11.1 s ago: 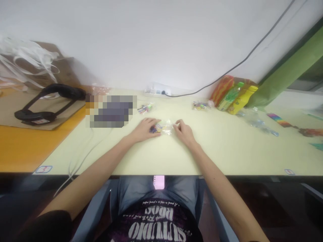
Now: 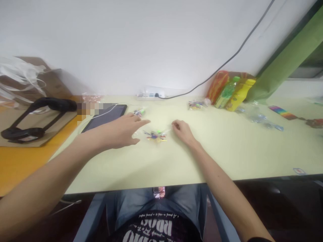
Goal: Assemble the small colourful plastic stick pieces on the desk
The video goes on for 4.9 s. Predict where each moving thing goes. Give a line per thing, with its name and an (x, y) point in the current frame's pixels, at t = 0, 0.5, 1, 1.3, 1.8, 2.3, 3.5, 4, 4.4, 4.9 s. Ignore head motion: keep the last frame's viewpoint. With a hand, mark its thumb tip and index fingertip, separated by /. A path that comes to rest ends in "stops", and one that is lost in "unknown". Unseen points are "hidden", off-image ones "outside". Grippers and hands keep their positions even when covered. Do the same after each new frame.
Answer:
small clear plastic bag: (144, 132) (144, 132) (140, 133) (146, 130) (157, 117) stops
black plastic stick piece: (153, 136) (153, 136) (153, 136) (152, 143) (151, 145) (150, 146) (148, 141) (147, 131) (150, 132) (155, 132)
blue plastic stick piece: (155, 137) (155, 137) (156, 143) (160, 148) (160, 150) (162, 149) (170, 145) (176, 145) stops
yellow plastic stick piece: (161, 140) (161, 140) (163, 142) (165, 143) (166, 144) (168, 146) (174, 146) (179, 146) stops
left hand: (139, 139)/(150, 123) (121, 136)/(127, 118) (135, 136)/(135, 125) (152, 138)/(151, 126) (157, 121)/(159, 111) (152, 138)/(157, 131) (151, 143)/(151, 140) (149, 133)/(149, 130) (152, 134)/(151, 131) (154, 133)/(155, 132)
right hand: (175, 126)/(171, 126) (163, 132)/(161, 126) (158, 147)/(155, 142) (163, 153)/(157, 146) (161, 154)/(155, 145) (169, 132)/(168, 130) (165, 149)/(166, 149) (156, 125)/(159, 136) (154, 135)/(157, 140) (155, 133)/(158, 136)

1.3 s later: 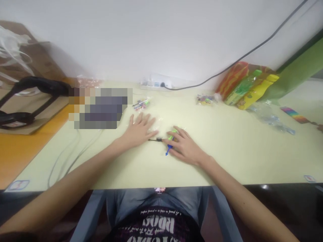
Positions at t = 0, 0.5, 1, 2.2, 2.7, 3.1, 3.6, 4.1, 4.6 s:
small clear plastic bag: (150, 124) (163, 110) stops
black plastic stick piece: (158, 140) (157, 142) (156, 142) (154, 137) (155, 126) (157, 127) (162, 127) (162, 127) (157, 134)
green plastic stick piece: (173, 133) (168, 138) (182, 140) stops
blue plastic stick piece: (170, 147) (168, 148) (169, 147) (177, 143) (183, 146) stops
yellow plastic stick piece: (175, 141) (174, 141) (176, 144) (182, 144) (190, 146) stops
left hand: (157, 133)/(156, 119) (164, 115)/(166, 104) (159, 134)/(163, 127) (157, 140)/(157, 136) (157, 129)/(156, 125) (159, 130)/(158, 127) (162, 129)/(162, 127) (157, 129)/(158, 125) (157, 136)/(160, 133)
right hand: (169, 151)/(163, 142) (168, 152)/(161, 142) (178, 129)/(176, 127) (172, 147)/(173, 146) (166, 120)/(168, 133) (161, 131)/(164, 136) (162, 128)/(164, 132) (163, 133)/(166, 136) (155, 140)/(159, 143)

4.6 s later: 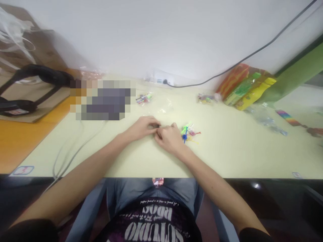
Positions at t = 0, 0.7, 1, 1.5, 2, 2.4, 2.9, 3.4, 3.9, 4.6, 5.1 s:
green plastic stick piece: (185, 129) (185, 129) (185, 134) (186, 133) (187, 128) (186, 118) (180, 118) (176, 119) (168, 118) stops
left hand: (158, 129)/(161, 127) (160, 131)/(161, 131) (160, 130)/(160, 130) (161, 130)/(161, 130) (161, 130)/(162, 130) (162, 131)/(162, 129) (162, 124)/(165, 121) (174, 122)/(175, 115) (165, 119)/(166, 115) (166, 120)/(167, 116) (166, 120)/(167, 118)
right hand: (157, 133)/(160, 137) (184, 121)/(185, 123) (186, 124)/(186, 123) (187, 125)/(184, 126) (188, 122)/(185, 123) (187, 113)/(184, 114) (183, 115)/(179, 115) (176, 115)/(173, 115) (167, 121)/(170, 114) (170, 122)/(174, 127) (170, 122)/(172, 129)

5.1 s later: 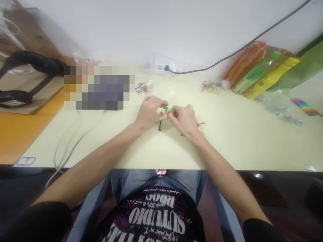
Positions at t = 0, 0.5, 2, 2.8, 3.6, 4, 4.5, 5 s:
green plastic stick piece: (169, 108) (170, 110) (165, 108) (168, 119) (167, 124) stops
blue plastic stick piece: (187, 130) (187, 130) (187, 130) (187, 130) (187, 130) (183, 122) (184, 117) (164, 98)
left hand: (166, 110)/(167, 108) (169, 112)/(170, 110) (164, 109)/(165, 108) (165, 122)/(168, 119) (168, 121)/(170, 117) (167, 115)/(170, 114) (166, 112)/(170, 110) (165, 107)/(166, 99)
right hand: (171, 112)/(173, 119) (172, 113)/(174, 121) (173, 107)/(174, 115) (172, 124)/(175, 130) (191, 121)/(190, 122) (194, 128)/(191, 126) (199, 119)/(198, 122) (174, 105)/(173, 110)

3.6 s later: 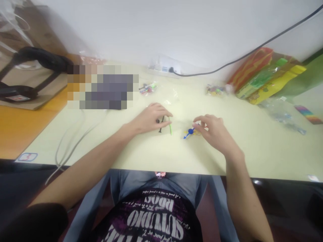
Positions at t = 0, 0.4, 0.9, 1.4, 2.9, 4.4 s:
blue plastic stick piece: (191, 131) (188, 126) (191, 121) (171, 101) (169, 107) (172, 109)
left hand: (171, 123)/(173, 119) (171, 117)/(173, 116) (170, 114)/(174, 113) (170, 109)/(170, 101) (172, 111)/(171, 106) (175, 113)/(173, 107)
right hand: (195, 124)/(193, 125) (197, 131)/(193, 129) (203, 123)/(201, 125) (178, 108)/(177, 112) (174, 114)/(174, 118) (176, 113)/(177, 122)

